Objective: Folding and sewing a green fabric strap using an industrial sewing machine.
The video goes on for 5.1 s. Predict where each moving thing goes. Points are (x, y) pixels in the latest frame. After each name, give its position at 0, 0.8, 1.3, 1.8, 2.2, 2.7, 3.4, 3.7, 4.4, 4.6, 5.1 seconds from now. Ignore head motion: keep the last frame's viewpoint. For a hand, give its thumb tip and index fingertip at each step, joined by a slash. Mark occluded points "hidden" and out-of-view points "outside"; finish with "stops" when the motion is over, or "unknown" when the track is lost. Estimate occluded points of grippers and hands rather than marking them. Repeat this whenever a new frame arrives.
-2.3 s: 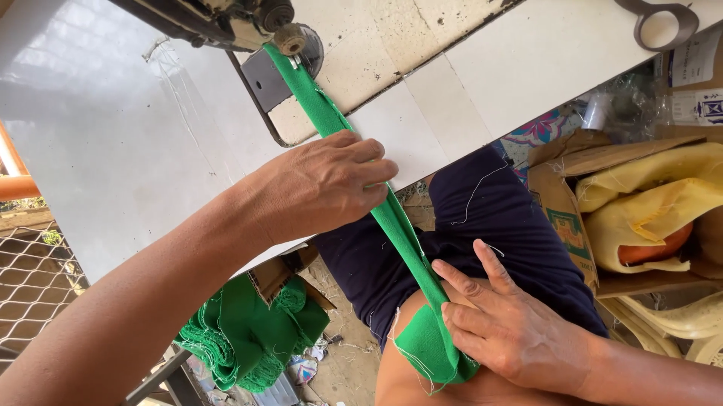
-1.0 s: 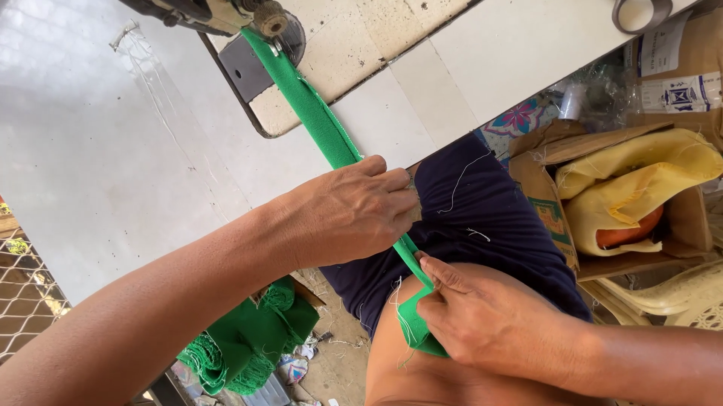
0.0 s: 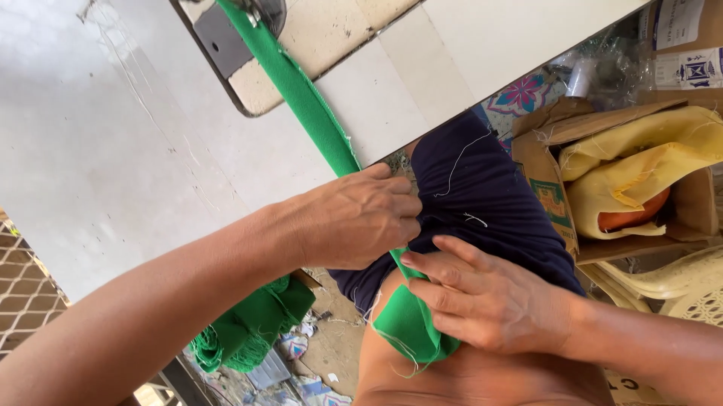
green fabric strap: (357, 180) (348, 176) (347, 176) (345, 173) (341, 173) (331, 180) (341, 183) (345, 183) (348, 182) (350, 184) (350, 189)
left hand: (404, 232)/(389, 239) (298, 108)/(306, 112) (313, 116)/(309, 122) (314, 115)/(310, 130) (296, 113)/(289, 131) (285, 134)/(308, 147) (310, 129)/(309, 150) (307, 138)/(306, 154) (323, 126)/(314, 150) (320, 137)/(334, 133) (326, 131)/(324, 140)
right hand: (427, 309)/(433, 312) (416, 319)/(419, 304) (412, 319)/(418, 305) (415, 322)/(407, 304) (411, 325)/(406, 301) (361, 352)/(411, 323) (382, 308)/(402, 311) (391, 315)/(410, 314) (407, 301)/(408, 297) (407, 289)/(407, 293) (396, 295)/(423, 299)

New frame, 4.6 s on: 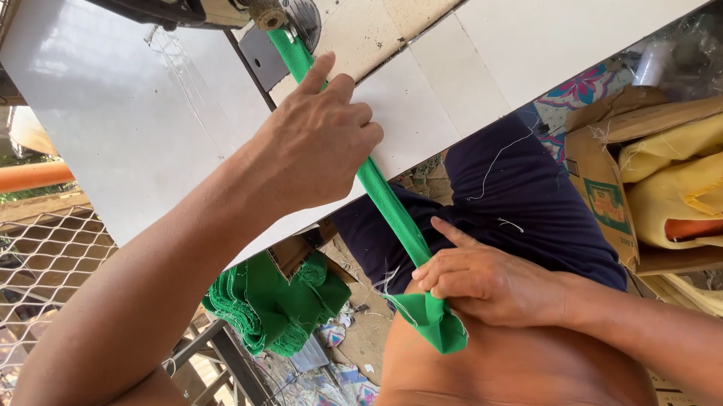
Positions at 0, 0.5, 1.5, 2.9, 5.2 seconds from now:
green fabric strap: (382, 194) (381, 199) (364, 180) (366, 178) (335, 141)
left hand: (354, 148)/(368, 142) (360, 142)/(358, 150) (399, 213)/(400, 187) (333, 107)/(317, 79) unknown
right hand: (436, 300)/(436, 304) (424, 306)/(452, 311) (415, 324)/(433, 328) (415, 314)/(446, 328) (370, 263)/(381, 266)

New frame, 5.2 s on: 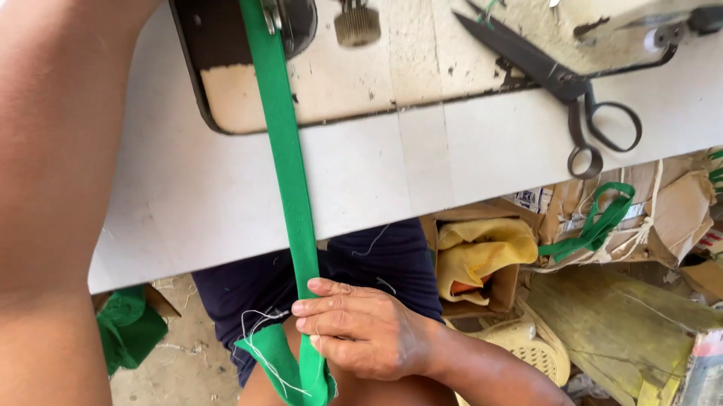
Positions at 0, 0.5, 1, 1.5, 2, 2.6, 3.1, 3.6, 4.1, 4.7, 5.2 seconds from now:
green fabric strap: (291, 180) (301, 172) (295, 172) (312, 191) (298, 149) (282, 95) (269, 60) (270, 79) (300, 134) (303, 131) (308, 140)
right hand: (314, 343)/(319, 344) (334, 300)/(328, 300) (316, 303)/(328, 282) (328, 307)/(316, 282) (334, 297)/(326, 283) (319, 188)/(294, 181) (302, 135)/(280, 127) (295, 93)/(284, 98) (332, 219)/(340, 165) (368, 225)/(350, 236) (370, 225)/(343, 246)

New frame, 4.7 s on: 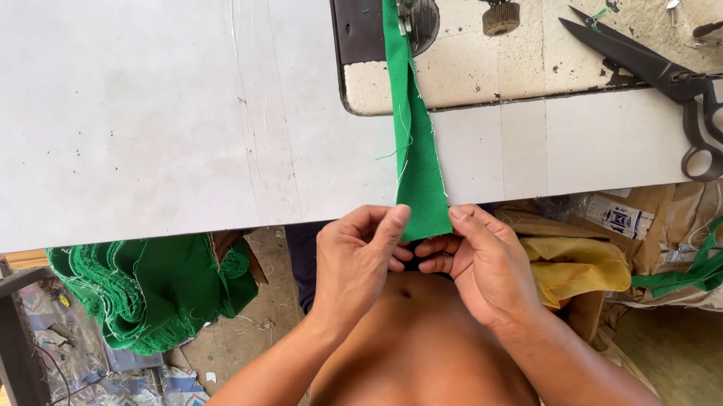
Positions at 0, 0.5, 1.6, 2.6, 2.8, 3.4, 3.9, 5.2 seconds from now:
green fabric strap: (412, 124) (413, 134) (412, 138) (405, 143) (406, 143) (398, 145) (396, 140) (412, 130)
left hand: (397, 207)/(408, 228) (383, 217)/(406, 246) (403, 231)/(407, 245) (404, 238)/(400, 248) (400, 241)/(396, 247) (399, 248)/(391, 249) (397, 265)/(391, 248) (420, 130)/(400, 138)
right hand: (458, 212)/(439, 220) (457, 214)/(430, 231) (430, 231)/(439, 237) (414, 240)/(418, 238) (411, 240)/(417, 238) (409, 245)/(401, 247) (406, 225)/(398, 222) (438, 217)/(431, 235)

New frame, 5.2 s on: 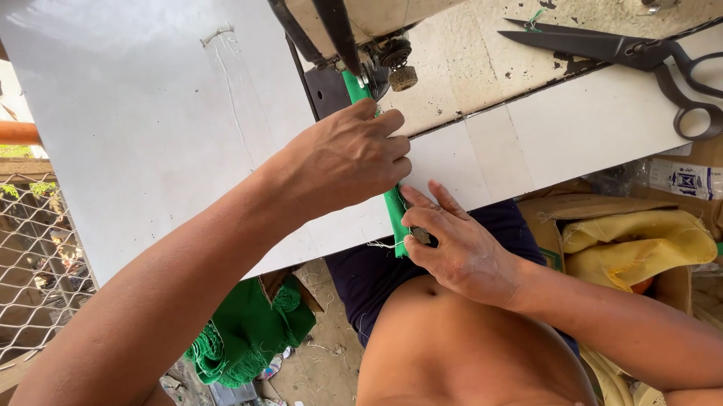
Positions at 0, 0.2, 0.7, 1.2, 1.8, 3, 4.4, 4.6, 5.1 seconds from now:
green fabric strap: (380, 164) (385, 163) (388, 165) (375, 160) (376, 157) (376, 155) (374, 134) (373, 138) (375, 143)
left hand: (389, 161)/(370, 173) (388, 153)/(367, 170) (379, 166)/(384, 171) (369, 135)/(359, 112) (375, 154)/(364, 126) (398, 187)/(389, 150) (359, 135)/(365, 132) (366, 142)/(374, 142) (374, 129)/(370, 138)
right hand: (421, 232)/(418, 249) (424, 233)/(428, 250) (414, 238)/(420, 244) (403, 234)/(399, 243) (404, 229)/(404, 235) (405, 239)/(408, 247) (390, 193)/(395, 192) (390, 211)/(391, 208) (409, 197)/(412, 216)

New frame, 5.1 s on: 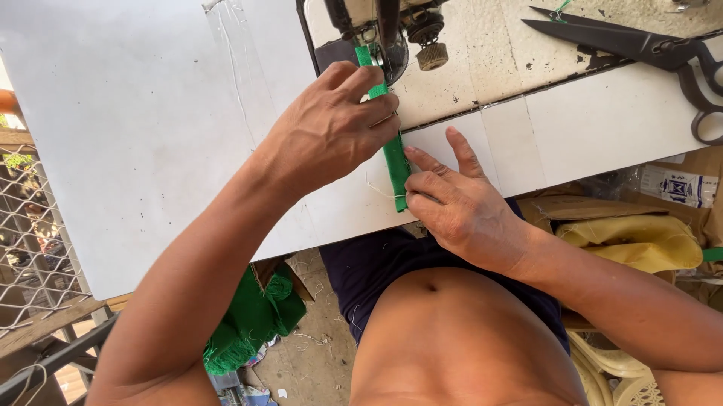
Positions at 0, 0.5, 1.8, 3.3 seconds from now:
green fabric strap: (389, 130) (388, 127) (379, 106) (357, 58)
left hand: (388, 115)/(383, 124) (390, 104)/(373, 123) (400, 164)/(397, 131) (371, 109)/(368, 92)
right hand: (420, 189)/(422, 209) (415, 196)/(421, 206) (399, 194)/(401, 197) (379, 141)/(386, 97)

